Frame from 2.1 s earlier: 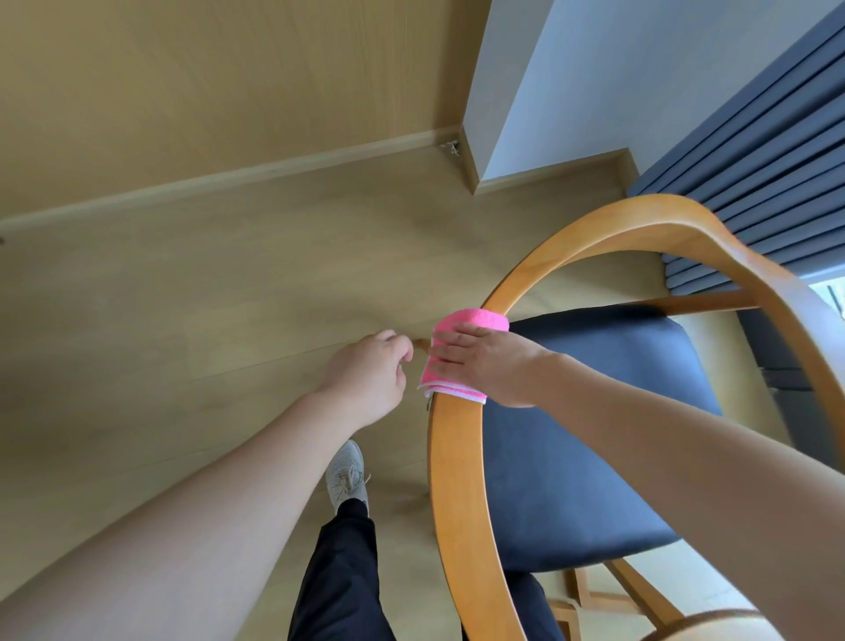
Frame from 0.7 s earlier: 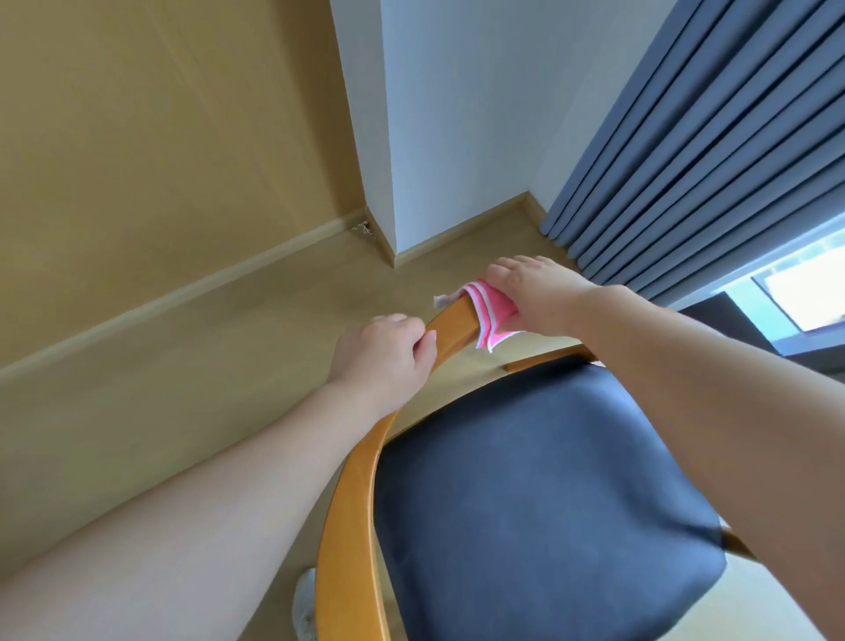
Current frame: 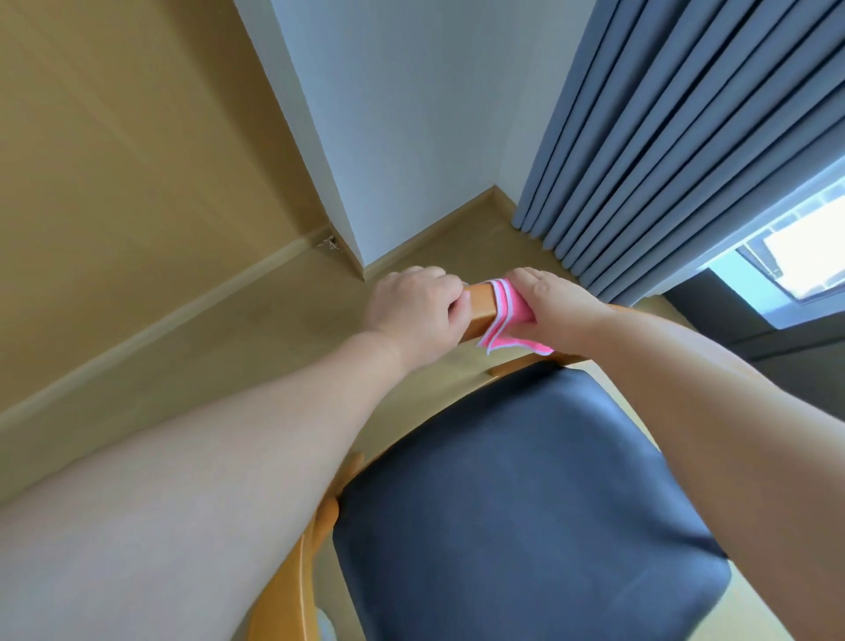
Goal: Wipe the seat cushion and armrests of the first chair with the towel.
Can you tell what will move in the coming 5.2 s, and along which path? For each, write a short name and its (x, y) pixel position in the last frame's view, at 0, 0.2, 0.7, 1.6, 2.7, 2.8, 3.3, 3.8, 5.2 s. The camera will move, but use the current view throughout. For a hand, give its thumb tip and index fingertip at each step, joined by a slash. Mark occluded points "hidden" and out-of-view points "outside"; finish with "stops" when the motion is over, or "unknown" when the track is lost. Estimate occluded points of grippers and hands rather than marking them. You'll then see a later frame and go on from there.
pink towel: (514, 317) (528, 313) (567, 323) (659, 353) (829, 520) (837, 530) outside outside (630, 607)
left hand: (462, 286)/(440, 309) (461, 296)/(443, 314) (459, 297)/(438, 320) (515, 378)/(489, 377) (739, 554)/(702, 557) (748, 564)/(701, 561) (752, 597)/(707, 594) (752, 603)/(707, 578) (584, 576)/(654, 582)
right hand: (489, 340)/(500, 294) (502, 340)/(521, 294) (556, 327)/(569, 294) (636, 373)/(677, 334) (804, 531)/outside (810, 542)/outside outside outside outside/(651, 626)

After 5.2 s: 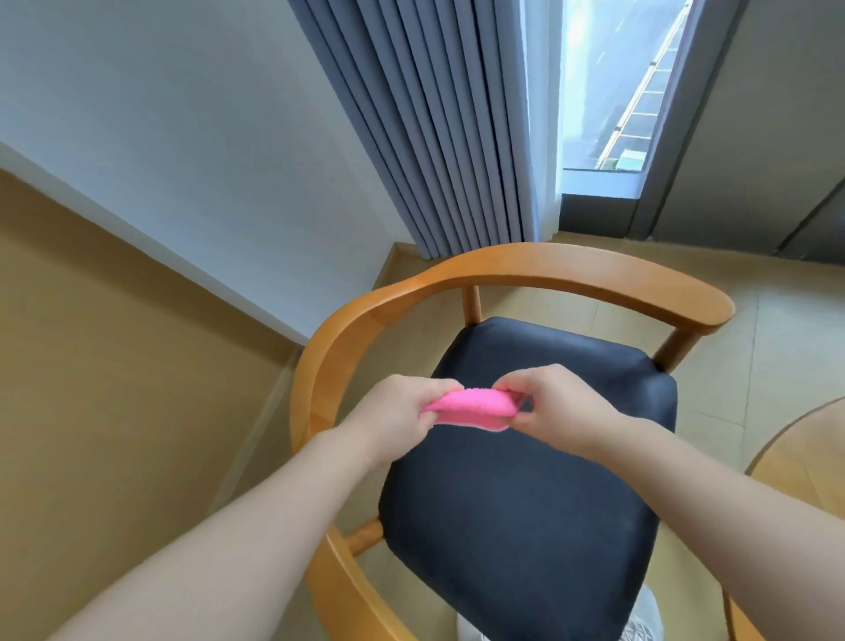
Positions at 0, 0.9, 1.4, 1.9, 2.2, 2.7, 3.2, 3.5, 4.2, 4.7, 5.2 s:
pink towel: (471, 407) (387, 324) (342, 403) (339, 505) (335, 417) (395, 305) (400, 308) (340, 396) outside hidden hidden
left hand: (440, 409)/(467, 383) (370, 347)/(387, 328) (325, 426)/(344, 410) (312, 521)/(345, 511) (315, 442)/(337, 427) (371, 329)/(396, 314) (375, 331)/(399, 315) (321, 420)/(328, 406) outside unknown
right hand: (510, 414)/(492, 410) (443, 382)/(431, 382) (423, 404)/(400, 404) (394, 428)/(368, 428) (401, 410)/(374, 407) (438, 367)/(415, 366) (440, 380)/(413, 374) (409, 412)/(375, 404) outside/(405, 625) unknown

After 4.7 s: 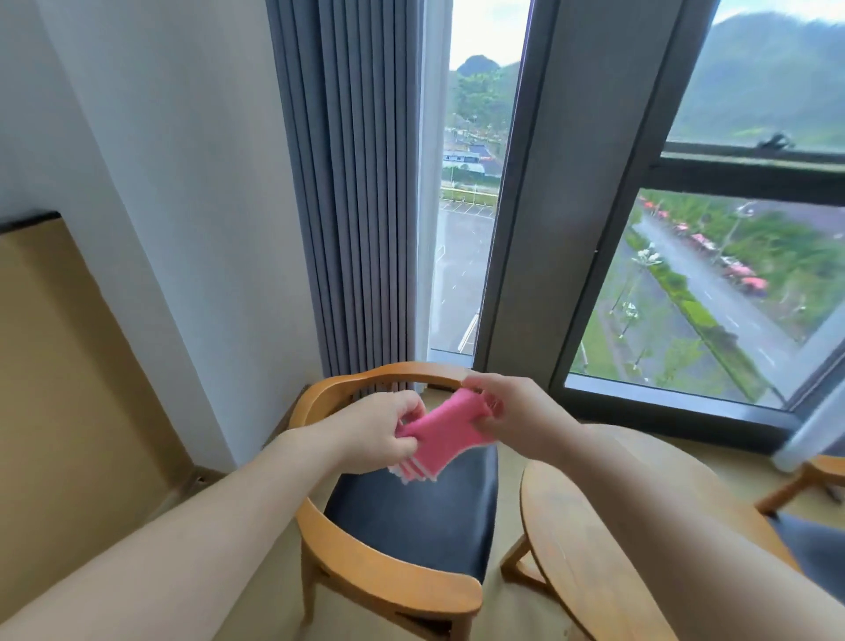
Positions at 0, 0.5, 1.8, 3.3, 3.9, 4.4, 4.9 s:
pink towel: (444, 434) (327, 577) outside outside (456, 622) (463, 605) outside
left hand: (422, 445)/(432, 431) (295, 577)/(308, 565) outside outside outside outside outside
right hand: (475, 424)/(460, 400) (351, 583)/(338, 556) outside outside (443, 614)/(481, 614) (455, 605)/(484, 601) (445, 640)/(474, 629)

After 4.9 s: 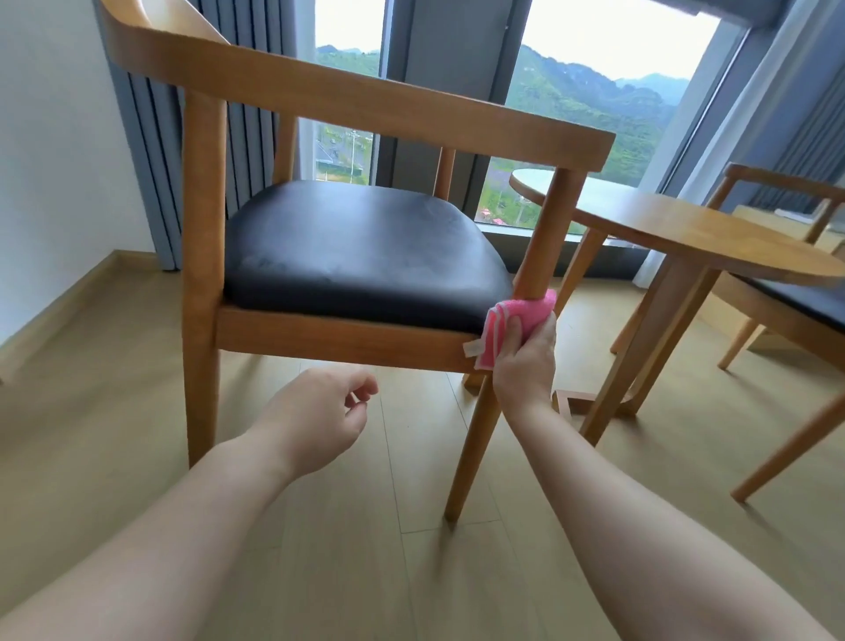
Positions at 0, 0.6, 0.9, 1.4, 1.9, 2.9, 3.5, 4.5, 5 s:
pink towel: (514, 325) (501, 364) (497, 365) (475, 361) (365, 353) (317, 336) (477, 351) (269, 326) (252, 325)
left hand: (361, 397)/(379, 387) (351, 418)/(371, 408) (340, 425)/(361, 415) (298, 428)/(310, 426) (208, 446)/(157, 481) (222, 411)/(174, 445) (343, 407)/(317, 436) (157, 419)/(111, 456) (144, 411)/(104, 452)
right hand: (512, 311)/(542, 294) (475, 365)/(539, 346) (475, 369)/(528, 351) (444, 357)/(497, 343) (335, 375)/(347, 329) (328, 375)/(286, 338) (491, 380)/(454, 357) (286, 365)/(237, 330) (264, 363)/(219, 333)

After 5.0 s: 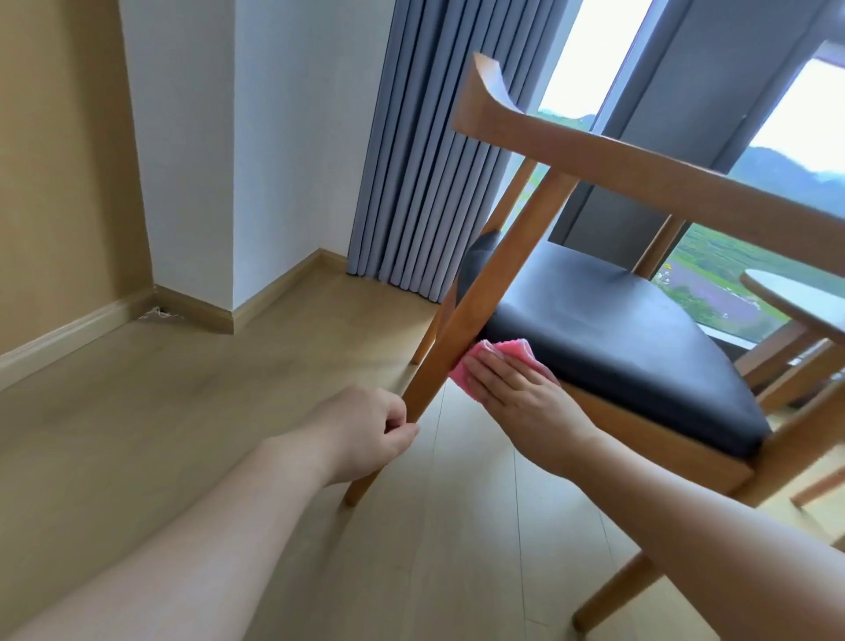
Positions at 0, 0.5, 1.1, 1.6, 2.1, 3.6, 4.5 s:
pink towel: (499, 367) (544, 230) (486, 293) (440, 329) (512, 226) hidden outside
left hand: (420, 421)/(390, 447) (444, 405)/(410, 427) (410, 407)/(383, 433) (373, 402)/(344, 430) (423, 380)/(400, 410) unknown
right hand: (499, 406)/(469, 366) (550, 283)/(499, 239) (458, 342)/(443, 289) (446, 365)/(419, 323) (509, 255)/(486, 220) unknown

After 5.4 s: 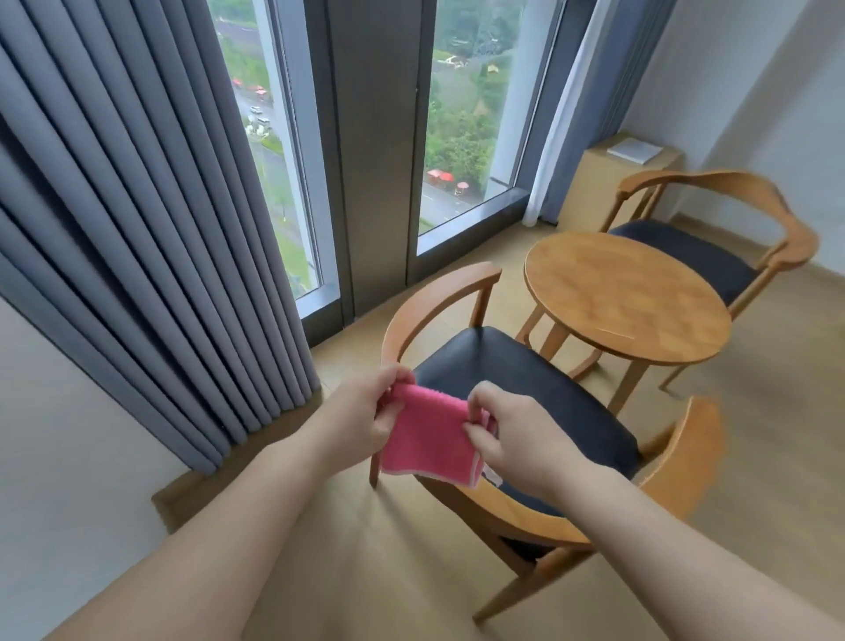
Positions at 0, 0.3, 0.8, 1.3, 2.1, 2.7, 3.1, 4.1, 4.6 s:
pink towel: (432, 434) (411, 474) (417, 511) (429, 500) (382, 400) (379, 427) (416, 473) (565, 533) (437, 481)
left hand: (402, 397)/(421, 383) (384, 430)/(389, 416) (397, 479)/(379, 471) (409, 471)/(397, 468) (314, 474)/(317, 469) (335, 484)/(336, 481) (376, 511)/(375, 515) (401, 527)/(399, 537) (356, 497)/(357, 503)
right hand: (464, 418)/(469, 419) (435, 457)/(432, 456) (442, 510)/(440, 508) (441, 514)/(425, 488) (371, 415)/(370, 385) (373, 444)/(362, 412) (418, 488)/(400, 468) (539, 539)/(566, 522) (436, 495)/(420, 477)

